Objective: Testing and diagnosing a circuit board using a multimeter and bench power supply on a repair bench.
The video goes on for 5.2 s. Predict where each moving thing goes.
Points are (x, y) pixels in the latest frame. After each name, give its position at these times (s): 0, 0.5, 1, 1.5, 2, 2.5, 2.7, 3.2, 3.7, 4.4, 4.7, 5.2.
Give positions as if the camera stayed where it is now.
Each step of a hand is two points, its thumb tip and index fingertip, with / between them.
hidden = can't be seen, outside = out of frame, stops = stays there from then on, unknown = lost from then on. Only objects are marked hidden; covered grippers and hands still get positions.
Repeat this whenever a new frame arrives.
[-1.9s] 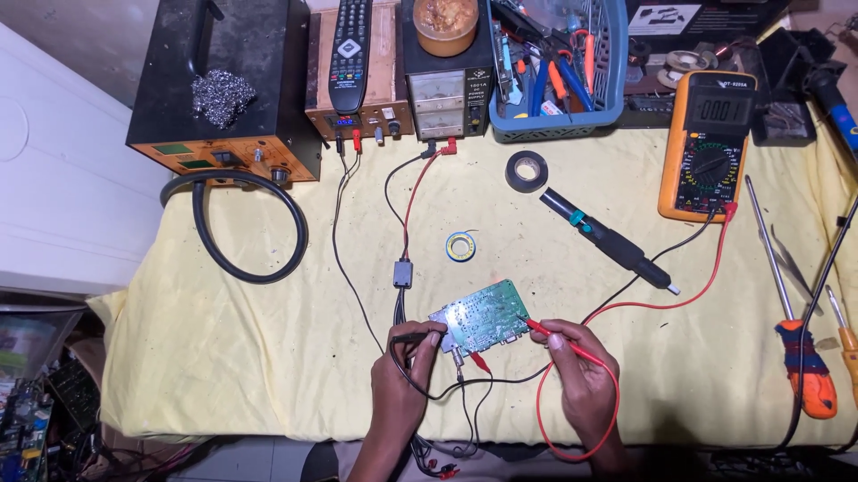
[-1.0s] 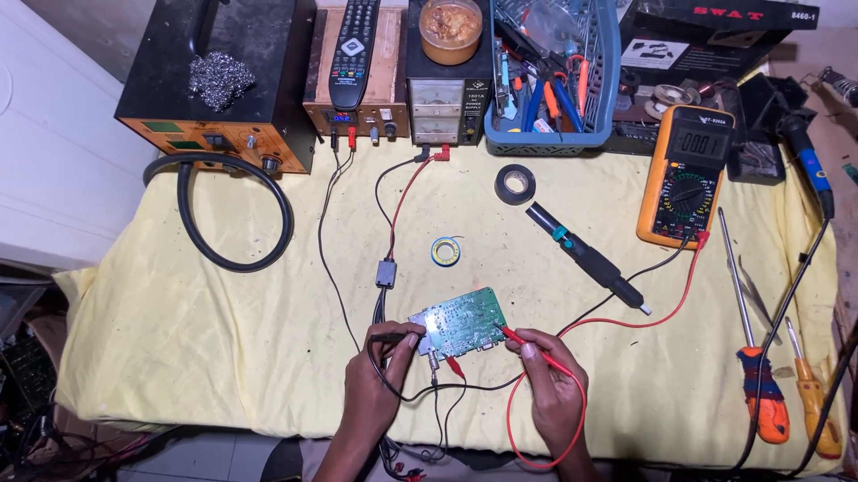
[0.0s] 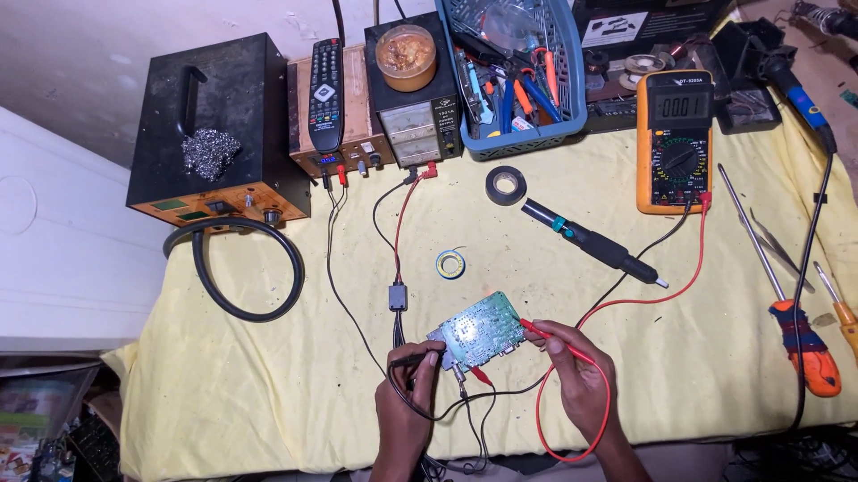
red multimeter probe: (556, 341) (513, 356) (507, 351) stops
right hand: (551, 339)/(531, 327) (497, 355)/(490, 346) (489, 348)/(482, 339) (487, 347)/(481, 339) (488, 347)/(478, 334) (488, 346)/(480, 335) (489, 346)/(479, 335) (489, 348)/(479, 338) (491, 347)/(483, 335) (485, 348)/(476, 334) stops

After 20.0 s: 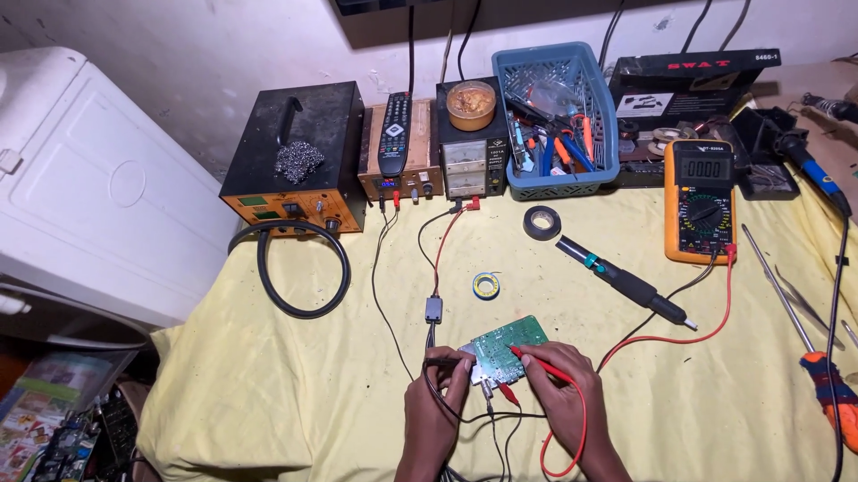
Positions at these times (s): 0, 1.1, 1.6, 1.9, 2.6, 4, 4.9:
red multimeter probe: (542, 366) (540, 364) (540, 366) (546, 363) (597, 348) (581, 353) (579, 355)
right hand: (526, 359)/(516, 351) (524, 359)/(514, 352) (526, 361)/(515, 353) (533, 357)/(522, 345) (571, 339)/(567, 337) (560, 345)/(546, 338) (558, 344)/(544, 340)

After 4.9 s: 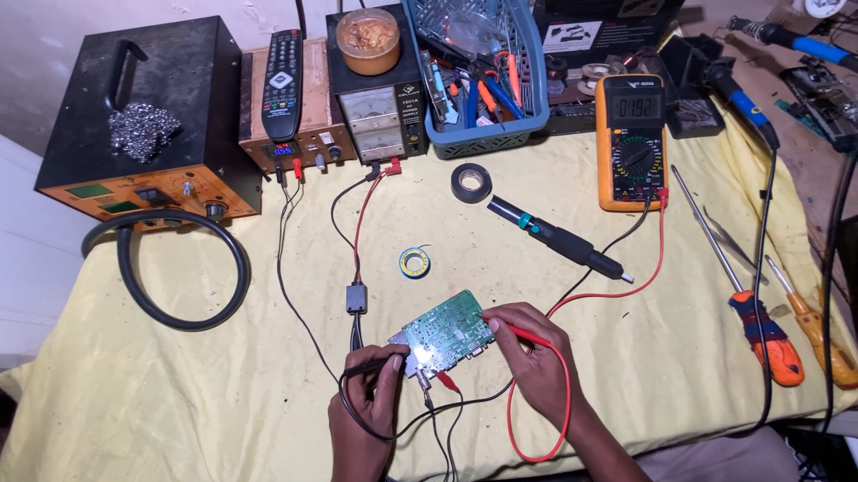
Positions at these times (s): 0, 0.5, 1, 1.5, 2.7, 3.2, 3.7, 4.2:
red multimeter probe: (519, 332) (518, 331) (518, 330) (519, 330) (581, 370) stops
left hand: (392, 360)/(399, 354) (393, 359)/(399, 353) (393, 360)/(398, 353) (393, 360)/(400, 354) outside/(593, 446) unknown
right hand: (495, 322)/(482, 318) (495, 321)/(482, 319) (495, 322)/(482, 320) (494, 324)/(483, 312) (637, 377)/(572, 327) (458, 398)/(463, 386) (442, 385)/(447, 381) (452, 387)/(456, 388)

